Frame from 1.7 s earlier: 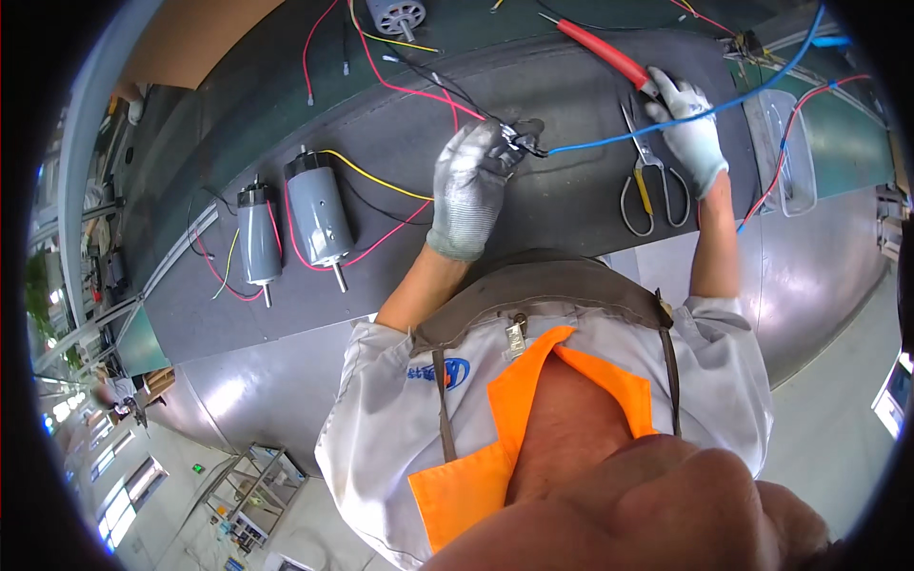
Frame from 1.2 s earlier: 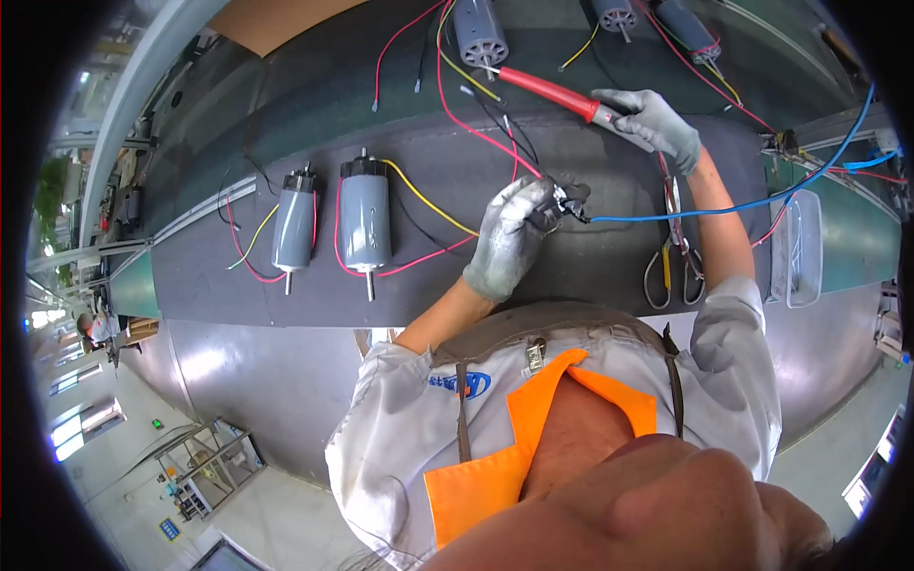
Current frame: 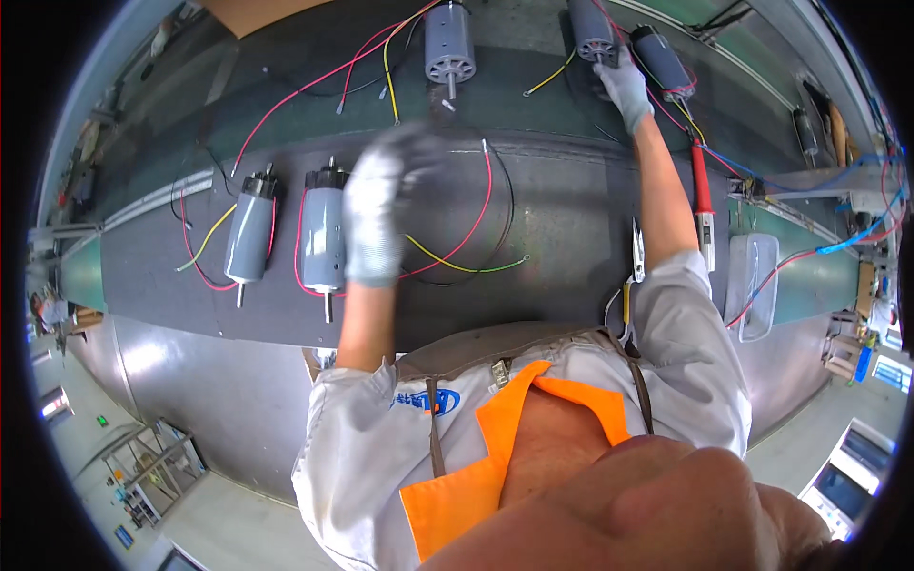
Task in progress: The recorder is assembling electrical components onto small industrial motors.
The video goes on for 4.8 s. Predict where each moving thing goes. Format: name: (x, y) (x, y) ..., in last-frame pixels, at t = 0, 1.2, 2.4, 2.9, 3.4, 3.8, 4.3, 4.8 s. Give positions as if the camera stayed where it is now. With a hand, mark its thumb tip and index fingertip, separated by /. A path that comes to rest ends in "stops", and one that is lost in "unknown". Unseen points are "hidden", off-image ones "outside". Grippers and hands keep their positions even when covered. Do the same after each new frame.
gray motor with colored wires: (593, 29) (493, 290) (512, 285) (510, 288) (509, 290) (523, 300) (512, 300) (523, 298)
white zip tie: hidden hidden hidden hidden hidden (586, 304) (527, 220) (558, 223)
left hand: (384, 159)/(402, 126) (482, 234)/(468, 190) (516, 234)/(504, 222) (506, 239)/(512, 227) (519, 246)/(496, 237) (523, 246)/(495, 258) (516, 234)/(512, 245) (540, 236)/(541, 233)
right hand: (602, 64)/(616, 43) (534, 291)/(526, 252) (746, 236)/(749, 234) (760, 249)/(761, 247) (773, 259)/(775, 255) (663, 293)/(653, 268) (545, 272)/(542, 254) (578, 234)/(578, 200)

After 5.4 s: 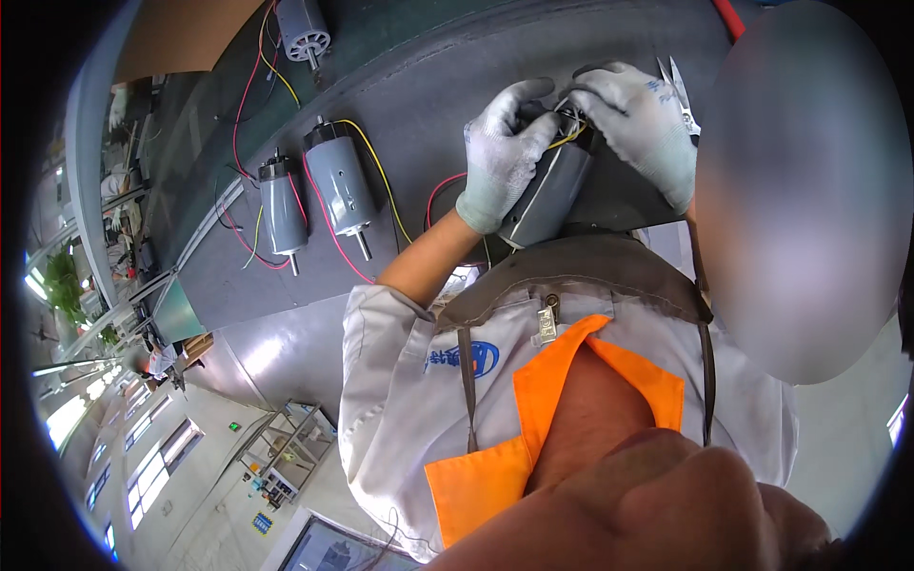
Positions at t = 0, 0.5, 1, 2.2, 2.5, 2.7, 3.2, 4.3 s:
gray motor with colored wires: (550, 188) (563, 187) (558, 208) (551, 192) (551, 192) (551, 192) (558, 187) (335, 4)
scissors with yellow-wrapped handle: (684, 111) (684, 111) (684, 111) (643, 161) (642, 163) (652, 170) (689, 133) (689, 133)
white zip tie: (566, 104) (589, 78) hidden (580, 74) (579, 80) (567, 83) hidden hidden
left hand: (555, 119)/(553, 98) (570, 125)/(562, 121) (566, 167)/(576, 149) (561, 49)/(584, 57) (556, 53)/(577, 56) (539, 56)/(561, 57) (527, 191)/(495, 119) (381, 4)/(384, 3)
right hand: (582, 94)/(576, 81) (609, 54)/(599, 49) (592, 71)/(580, 54) (647, 195)/(647, 143) (651, 193)/(650, 139) (654, 191)/(659, 139) (605, 165)/(588, 182) (777, 31)/(783, 16)

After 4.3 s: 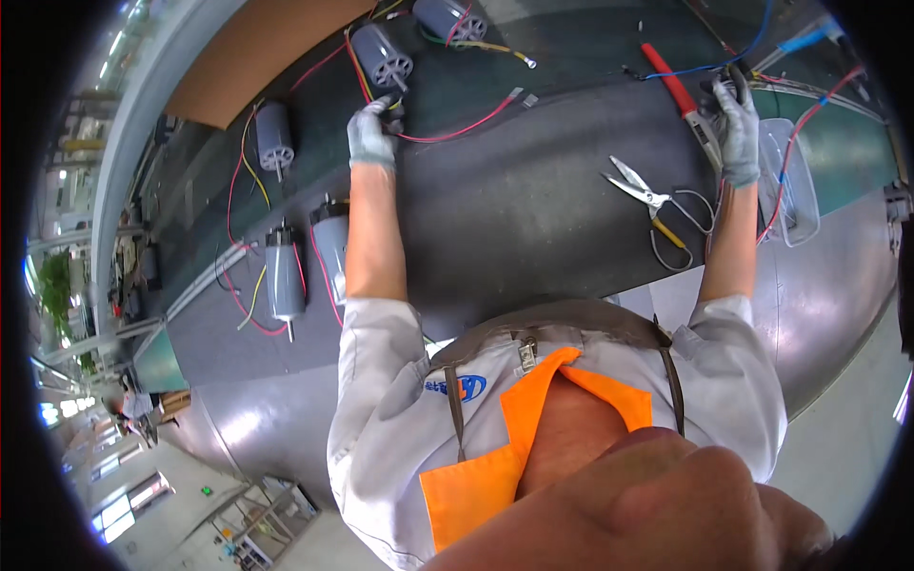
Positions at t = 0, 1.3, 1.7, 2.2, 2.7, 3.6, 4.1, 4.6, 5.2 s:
red and white test probe: (684, 103) (684, 103) (684, 103) (684, 103) (513, 85) (702, 66) (706, 91) stops
blue test cable with black clips: (638, 76) (544, 200) (536, 197) (508, 203) (493, 205) (487, 184) (632, 85) stops
gray motor with colored wires: (450, 19) (450, 19) (450, 19) (450, 19) (450, 19) (450, 19) (450, 19) (426, 52) (503, 219)
left hand: (383, 91)/(385, 90) (490, 186)/(515, 186) (485, 190)/(513, 182) (460, 182)/(488, 176) (431, 198)/(451, 190) (414, 167)/(451, 156) (241, 275)/(211, 296) (380, 204)/(351, 187) (451, 222)/(419, 197)
right hand: (715, 86)/(723, 69) (544, 226)/(519, 171) (532, 213)/(511, 160) (606, 174)/(601, 123) (565, 100)/(556, 78) (675, 118)/(671, 87) (498, 71)/(506, 40) (420, 74)/(405, 61) (510, 220)/(456, 195)

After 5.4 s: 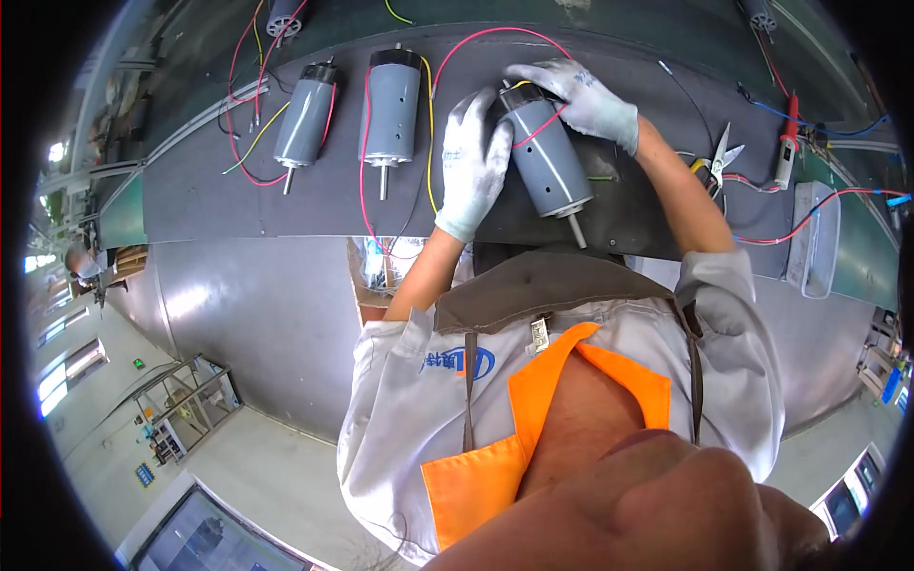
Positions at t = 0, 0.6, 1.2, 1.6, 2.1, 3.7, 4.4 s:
gray motor with colored wires: (546, 151) (537, 167) (553, 159) (615, 186) (616, 173) (656, 176) (651, 150)
white zip tie: hidden hidden hidden hidden hidden (744, 210) (616, 104)
left hand: (511, 127)/(490, 93) (485, 90)/(494, 85) (486, 90)/(496, 82) (551, 101)/(525, 140) (560, 101)/(532, 105) (594, 117)/(561, 134) (594, 113)/(589, 117)
right hand: (548, 96)/(514, 70) (512, 90)/(492, 71) (646, 124)/(649, 113) (427, 296)/(425, 280) (726, 149)/(739, 151) (802, 220)/(787, 194) (637, 127)/(633, 106)

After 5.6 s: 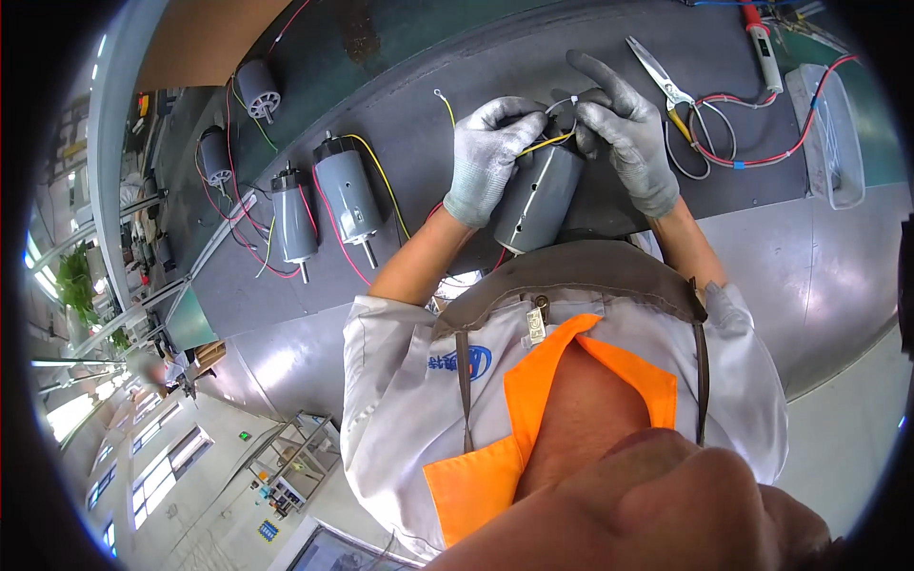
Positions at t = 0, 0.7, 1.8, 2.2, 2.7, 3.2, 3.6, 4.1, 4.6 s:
gray motor with colored wires: (540, 191) (541, 191) (557, 197) (565, 196) (543, 206) stops
scissors with yellow-wrapped handle: (676, 98) (676, 98) (676, 98) (676, 98) (676, 98) (676, 98) (638, 108) (626, 101) (704, 145)
white zip tie: (561, 101) (564, 101) (572, 117) (605, 106) (584, 135) (607, 86) (603, 88) (596, 93) (606, 100)
left hand: (540, 117)/(542, 113) (543, 116)/(545, 112) (561, 128)/(560, 108) (569, 154)/(568, 141) (540, 166)/(546, 152) (571, 141)/(566, 110) (616, 61)/(607, 81) (617, 70)/(615, 79) (607, 64)/(621, 74)
right hand: (584, 106)/(571, 65) (589, 105)/(575, 66) (587, 120)/(580, 100) (626, 84)/(625, 82) (602, 101)/(582, 116) (725, 123)/(733, 99) (646, 155)/(638, 128) (621, 178)/(615, 146) (686, 181)/(688, 138)

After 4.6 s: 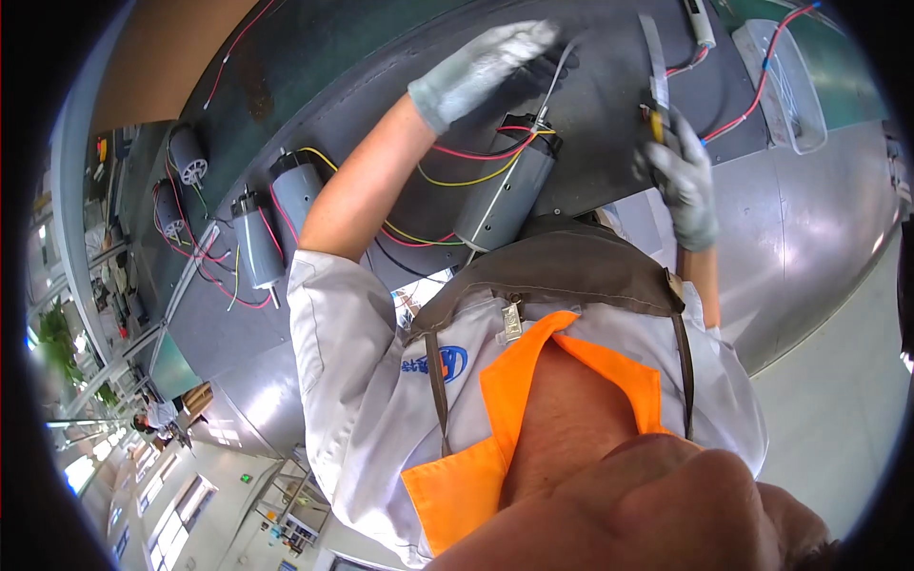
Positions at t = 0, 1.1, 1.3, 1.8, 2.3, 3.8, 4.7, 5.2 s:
red and white test probe: (698, 20) (698, 20) (698, 20) (698, 20) (698, 20) outside outside outside
blue test cable with black clips: hidden hidden hidden outside outside (514, 124) (534, 121) (550, 65)
gray motor with colored wires: (507, 186) (507, 186) (507, 186) (429, 53) (314, 18) stops
scissors with yellow-wrapped handle: (658, 108) (588, 156) (620, 123) (610, 118) stops
white zip tie: (556, 77) (519, 93) hidden hidden hidden hidden hidden hidden
left hand: (552, 41)/(567, 51) (524, 81)/(514, 64) (424, 283)/(435, 249) (433, 54)/(379, 39) (396, 159)/(406, 143) (438, 115)/(476, 106) (448, 113)/(487, 103) (394, 127)/(388, 136)
right hand: (646, 146)/(641, 105) (580, 177)/(605, 149) (612, 138)/(627, 107) (461, 60)/(464, 59) outside (659, 10)/outside (631, 0)/outside (601, 95)/(575, 72)

